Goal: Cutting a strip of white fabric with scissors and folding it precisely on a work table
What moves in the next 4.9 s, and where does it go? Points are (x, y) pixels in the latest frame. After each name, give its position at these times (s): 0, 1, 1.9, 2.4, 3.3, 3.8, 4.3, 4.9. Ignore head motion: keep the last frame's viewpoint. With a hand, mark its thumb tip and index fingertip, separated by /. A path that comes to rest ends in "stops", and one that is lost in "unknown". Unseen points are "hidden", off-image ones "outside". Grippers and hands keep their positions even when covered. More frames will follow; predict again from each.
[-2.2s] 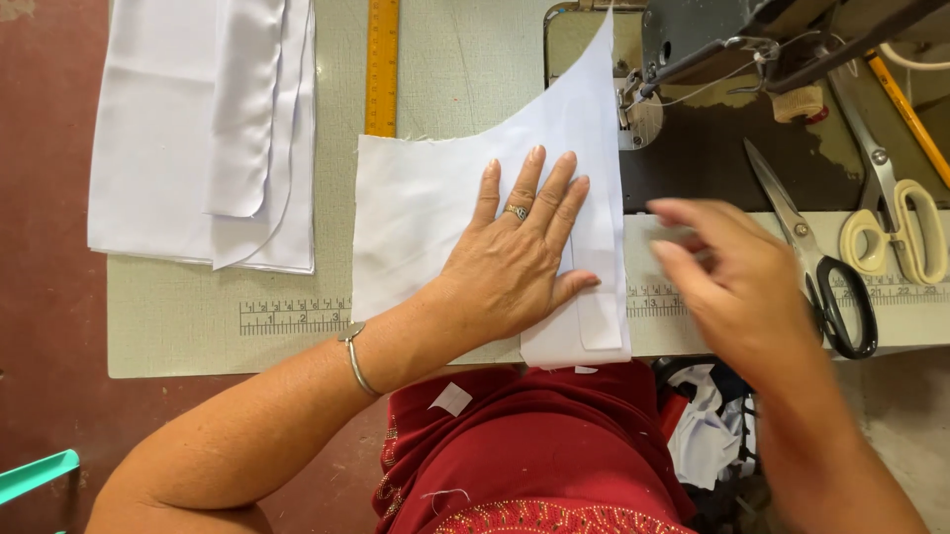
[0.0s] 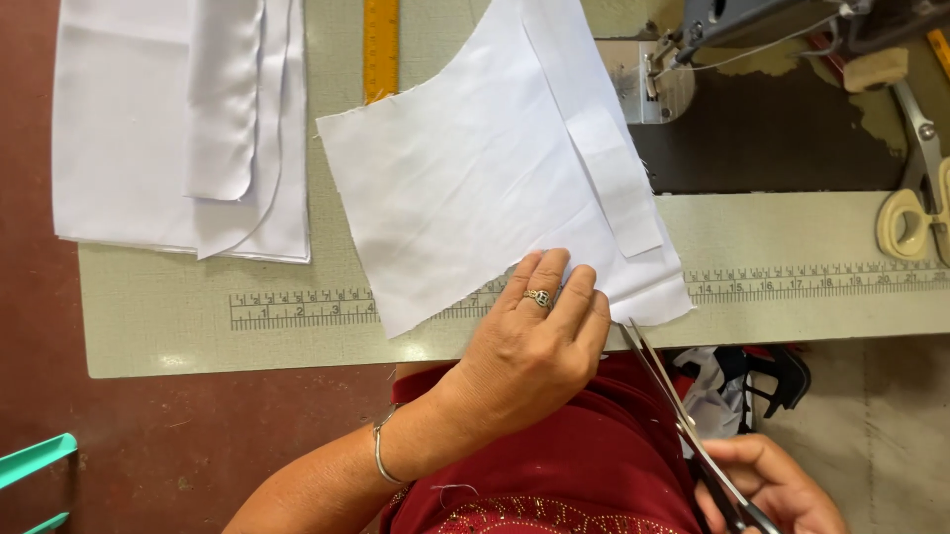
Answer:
black-handled scissors: (687, 430) (660, 403) (642, 363) (636, 355) (626, 319) (618, 310) (613, 295) (604, 256)
white fabric piece: (512, 178) (512, 175) (511, 173) (508, 174) (516, 189) (517, 197) stops
left hand: (583, 303)/(588, 299) (606, 315)/(605, 302) (600, 319)/(605, 305) (597, 319)/(602, 307) (600, 346)/(601, 335) (602, 361)/(601, 351) (597, 359)/(587, 370) (591, 361)/(595, 360)
right hand: (738, 512)/(691, 447) (679, 486)/(660, 414) (652, 426)/(646, 369) (647, 420)/(640, 365) (650, 390)/(642, 339) (640, 374)/(635, 329) (634, 354)/(629, 311) (627, 309)/(620, 271)

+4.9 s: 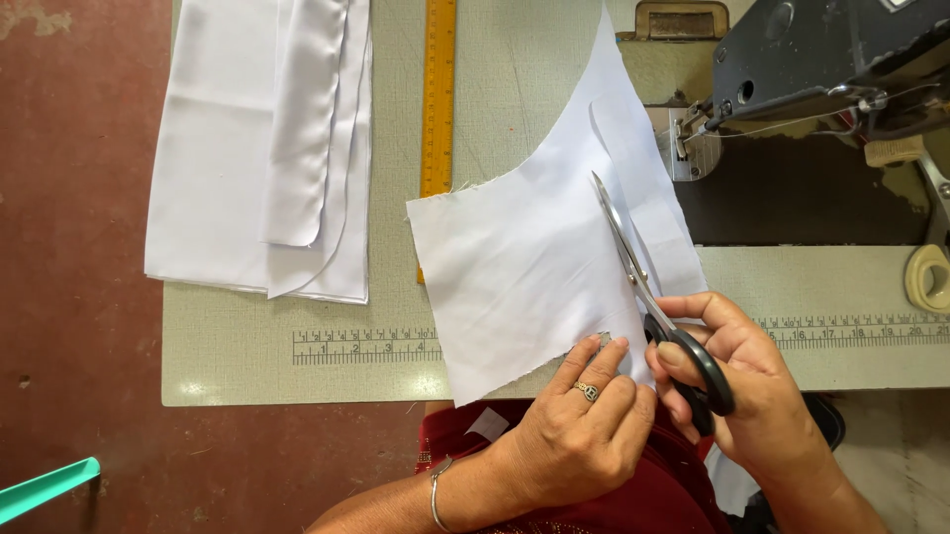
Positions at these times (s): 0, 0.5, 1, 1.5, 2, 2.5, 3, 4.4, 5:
black-handled scissors: (650, 301) (634, 286) (625, 267) (609, 244) (597, 216) (786, 332) (845, 399) (797, 352) (869, 239)
white fabric piece: (564, 245) (556, 240) (554, 238) (554, 241) (611, 214) (638, 233) (661, 237) (581, 281) (618, 250)
narrow white interfacing strip: (647, 223) (647, 223) (647, 223) (647, 223) (647, 223) (647, 223) (671, 240) (595, 265) (613, 277)
wide white fabric offcut: hidden hidden hidden hidden (509, 281) (496, 382) (590, 432) hidden hidden
left hand: (640, 400)/(641, 399) (632, 402)/(634, 401) (626, 400)/(632, 398) (627, 391)/(626, 392) (623, 391)/(617, 404) (598, 447)/(588, 423) (754, 271)/(679, 184) (571, 350)/(588, 281) (657, 252)/(610, 170)
right hand: (668, 351)/(658, 313) (659, 332)/(650, 298) (650, 311)/(648, 275) (639, 288)/(642, 248) (626, 256)/(636, 215) (805, 384)/(785, 311) (837, 438)/(816, 376) (829, 407)/(798, 346) (856, 297)/(871, 249)

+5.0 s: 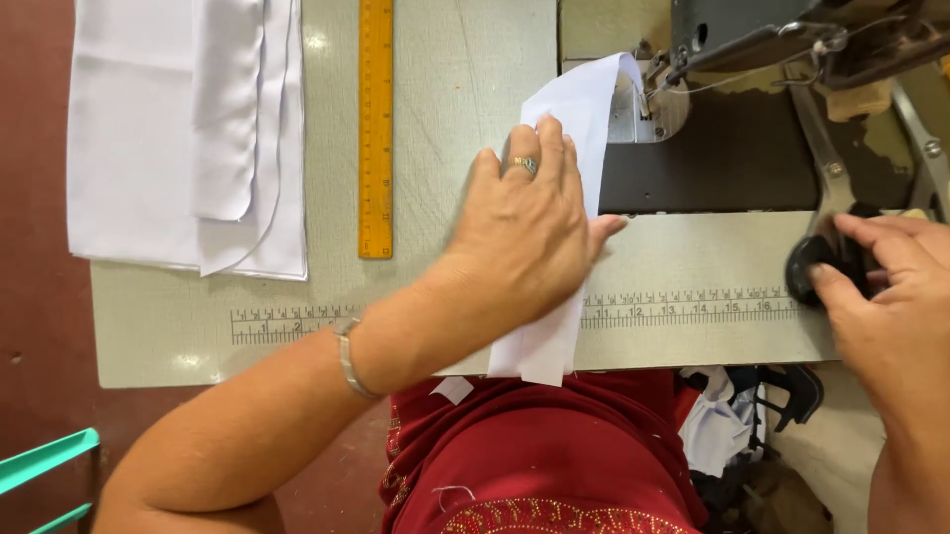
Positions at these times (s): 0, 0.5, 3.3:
black-handled scissors: (836, 208) (827, 253) (827, 253)
white fabric piece: (572, 223) (565, 212) (546, 222)
narrow white interfacing strip: (564, 252) (582, 240) hidden
left hand: (611, 225)/(564, 134) (573, 199)/(521, 112) (570, 229)/(527, 204)
right hand: (823, 269)/(842, 218) (617, 349)/(621, 307) unknown

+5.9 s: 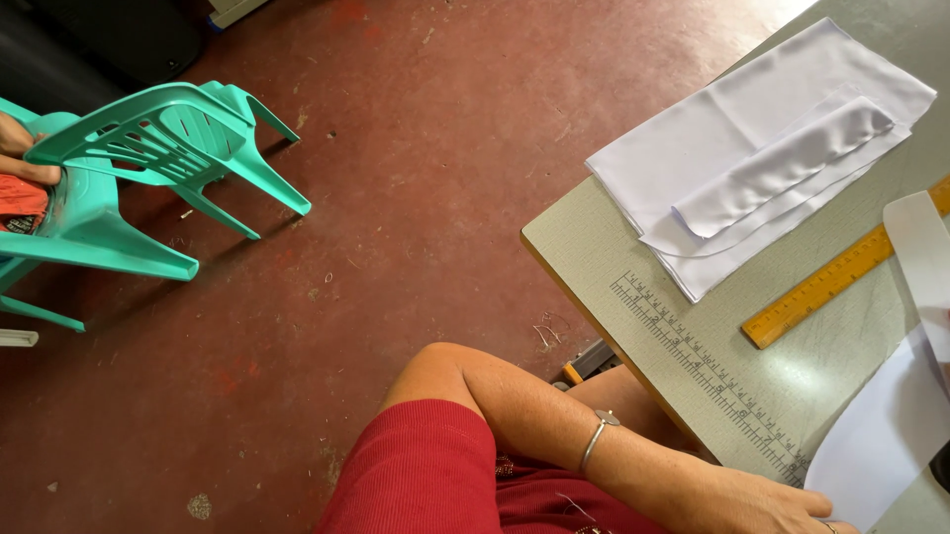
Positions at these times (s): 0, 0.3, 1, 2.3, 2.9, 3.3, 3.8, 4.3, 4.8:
white fabric piece: hidden (905, 461) (915, 445) (908, 450) (904, 447) stops
narrow white interfacing strip: hidden outside outside (922, 496) (918, 491) (917, 489) (912, 487) stops

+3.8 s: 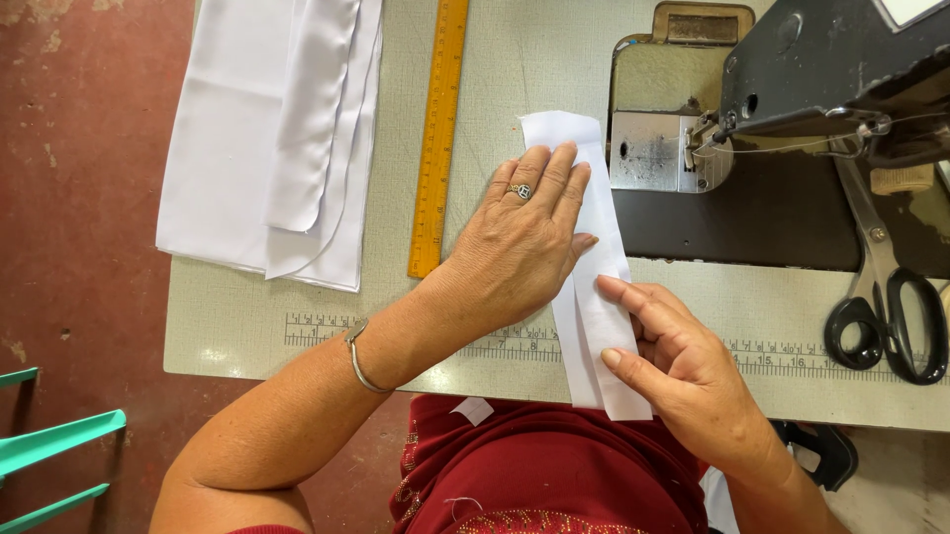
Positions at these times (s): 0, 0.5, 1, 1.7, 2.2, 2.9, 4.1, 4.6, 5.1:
left hand: (591, 240)/(583, 167) (594, 241)/(582, 167) (592, 242)/(583, 165) (594, 243)/(584, 166) (595, 244)/(584, 168) (594, 242)/(582, 165) (599, 256)/(579, 167) (601, 260)/(576, 165) (612, 242)/(597, 159)
right hand: (607, 352)/(599, 281) (605, 353)/(597, 281) (606, 350)/(596, 283) (606, 351)/(596, 282) (606, 352)/(597, 283) (608, 352)/(598, 278) (631, 386)/(622, 339) (629, 385)/(621, 337) (604, 287)/(607, 227)

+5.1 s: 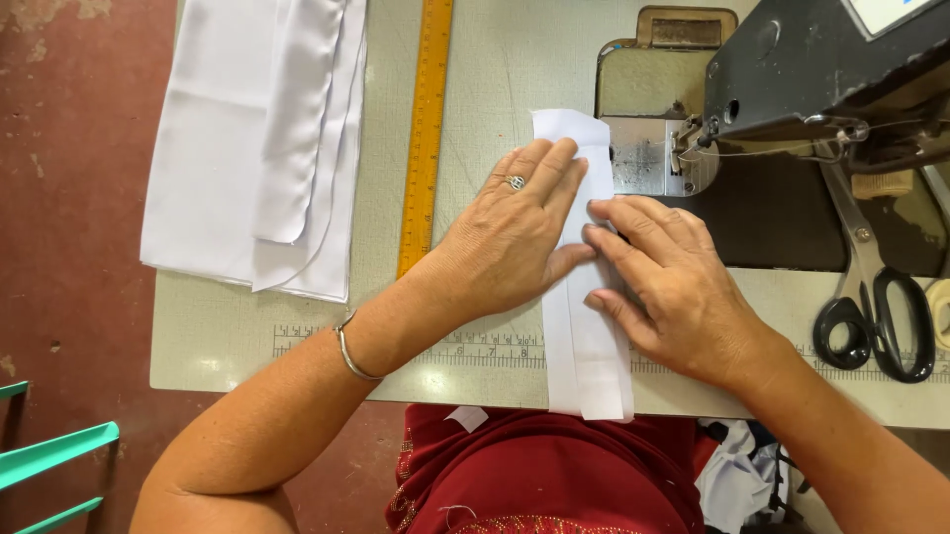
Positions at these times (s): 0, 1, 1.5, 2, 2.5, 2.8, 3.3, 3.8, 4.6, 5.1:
white fabric piece: (572, 264) (565, 264) (564, 263) (563, 263) (563, 262) (563, 262) (574, 253) (577, 258) (552, 287) (555, 288)
narrow white interfacing strip: (592, 285) (593, 284) (592, 283) (591, 283) (590, 283) (591, 283) (602, 262) (595, 280) (578, 309) (579, 311)
left hand: (596, 247)/(579, 164) (577, 159)/(560, 139) (563, 150)/(559, 135) (572, 156)/(559, 135) (575, 156)/(562, 133) (576, 155)/(561, 138) (587, 151)/(590, 166) (593, 239)/(600, 213) (588, 268)/(565, 193) (588, 274)/(568, 194)

